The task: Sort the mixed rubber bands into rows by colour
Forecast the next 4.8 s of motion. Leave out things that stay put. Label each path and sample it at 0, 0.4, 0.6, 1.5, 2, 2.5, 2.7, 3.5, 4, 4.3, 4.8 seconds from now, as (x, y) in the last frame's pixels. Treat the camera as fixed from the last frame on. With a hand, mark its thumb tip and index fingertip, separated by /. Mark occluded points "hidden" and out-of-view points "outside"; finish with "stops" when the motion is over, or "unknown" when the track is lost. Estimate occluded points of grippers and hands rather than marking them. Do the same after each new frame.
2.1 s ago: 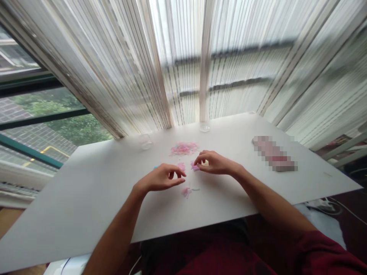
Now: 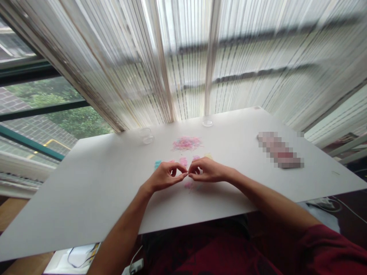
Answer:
yellow rubber band: (188, 173) (187, 171) (190, 170) (211, 159) (213, 162) (211, 164) (210, 164) hidden hidden hidden hidden
bright pink rubber band: hidden hidden hidden hidden hidden (186, 182) (185, 182) (187, 174) (190, 173) stops
left hand: (185, 175)/(186, 174) (185, 171)/(184, 173) (186, 171)/(184, 172) (190, 191)/(189, 183) (187, 186)/(189, 183) (183, 184)/(185, 183) (183, 184)/(185, 183) (184, 176)/(186, 175) (187, 175)/(188, 172) stops
right hand: (192, 176)/(191, 179) (193, 172)/(191, 174) (193, 170)/(192, 173) (214, 159)/(212, 160) (216, 164)/(216, 165) (217, 168)/(213, 169) (216, 166)/(212, 167) (194, 179)/(192, 179) (193, 173)/(194, 175) stops

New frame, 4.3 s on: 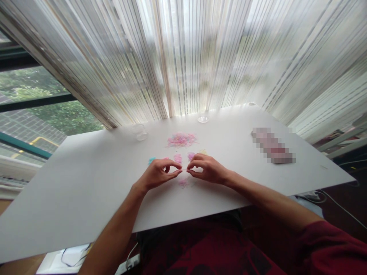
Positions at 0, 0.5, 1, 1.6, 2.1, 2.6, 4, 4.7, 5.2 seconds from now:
bright pink rubber band: (184, 170) (184, 170) (179, 170) (163, 164) (164, 166) hidden hidden hidden hidden
left hand: (180, 172)/(182, 169) (180, 171)/(181, 170) (176, 171)/(178, 171) (163, 166)/(163, 164) (163, 167)/(163, 165) (180, 182)/(185, 178) (183, 176)/(185, 177) (183, 172)/(185, 173) (183, 173)/(185, 173)
right hand: (188, 171)/(188, 172) (188, 171)/(189, 172) (187, 171)/(187, 172) (190, 169)/(190, 172) (191, 170)/(191, 173) (191, 177)/(188, 178) (192, 178)/(190, 180) (192, 171)/(190, 170) (192, 171)/(192, 172)

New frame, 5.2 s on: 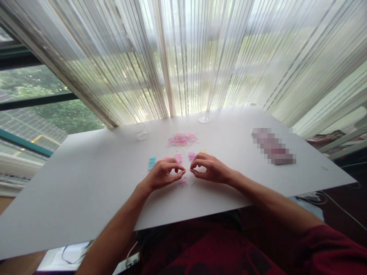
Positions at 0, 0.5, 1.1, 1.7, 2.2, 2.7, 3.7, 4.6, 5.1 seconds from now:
yellow rubber band: (189, 170) (203, 156) (208, 160) (206, 160) (206, 160) (206, 160) hidden hidden hidden
light purple rubber band: hidden hidden hidden hidden hidden (184, 178) (186, 178) (187, 173) (186, 171)
left hand: (183, 172)/(185, 172) (184, 176)/(185, 174) (180, 181)/(184, 179) (177, 181)/(185, 180) (182, 182)/(184, 181) (181, 179)/(183, 180) (184, 181)/(185, 179) (182, 175)/(183, 176) (180, 172)/(182, 172)
right hand: (192, 170)/(192, 172) (205, 157)/(204, 159) (211, 161)/(210, 162) (212, 166)/(208, 168) (214, 161)/(210, 164) (213, 162)/(209, 164) (190, 177)/(190, 179) (192, 173)/(192, 175) (191, 170)/(191, 172)

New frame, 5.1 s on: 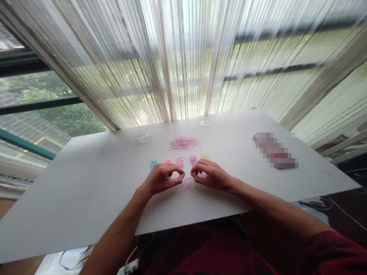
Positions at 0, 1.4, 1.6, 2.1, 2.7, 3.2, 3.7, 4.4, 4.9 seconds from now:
light purple rubber band: (188, 175) (170, 161) (176, 164) (187, 171) (190, 171) (191, 172) (194, 169) stops
left hand: (182, 176)/(184, 176) (169, 163)/(169, 163) (175, 165)/(175, 165) (185, 171)/(186, 171) (187, 173)/(188, 173) (186, 172)/(187, 173) (186, 173)/(187, 172) (183, 180)/(183, 180) (183, 187)/(182, 186)
right hand: (193, 174)/(193, 176) (193, 178)/(191, 180) (193, 178)/(191, 180) (194, 172)/(191, 168) (195, 171)/(194, 173) (196, 171)/(196, 175) (198, 167)/(198, 171) (201, 169)/(199, 173) (201, 171)/(198, 175)

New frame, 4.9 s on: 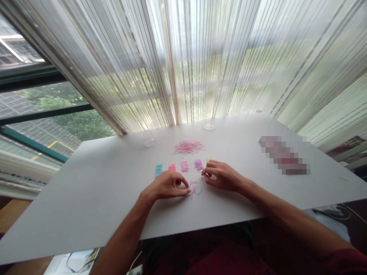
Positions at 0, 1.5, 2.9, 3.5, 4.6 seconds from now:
purple rubber band: hidden (192, 181) (182, 170) (195, 173) (192, 178)
left hand: (188, 191)/(187, 190) (189, 182)/(189, 183) (179, 170)/(180, 171) (192, 174)/(192, 174) (189, 179)/(191, 181)
right hand: (205, 175)/(203, 179) (197, 180)/(196, 182) (198, 184)/(198, 187) (201, 175)/(199, 175) (201, 175)/(199, 174)

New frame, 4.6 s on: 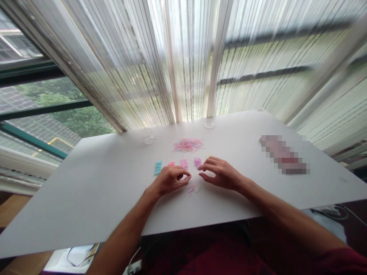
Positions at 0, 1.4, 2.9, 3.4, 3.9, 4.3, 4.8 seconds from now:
purple rubber band: (192, 176) (191, 172) (201, 166) (204, 168) (200, 168) (200, 168) hidden
left hand: (188, 177)/(190, 179) (187, 173)/(188, 173) (189, 188)/(188, 186) (189, 192)/(188, 191) stops
right hand: (201, 174)/(199, 173) (199, 174)/(199, 174) (205, 167)/(203, 169) (209, 168)/(205, 169) (202, 172)/(203, 176) (204, 162)/(199, 164) (202, 169)/(201, 172)

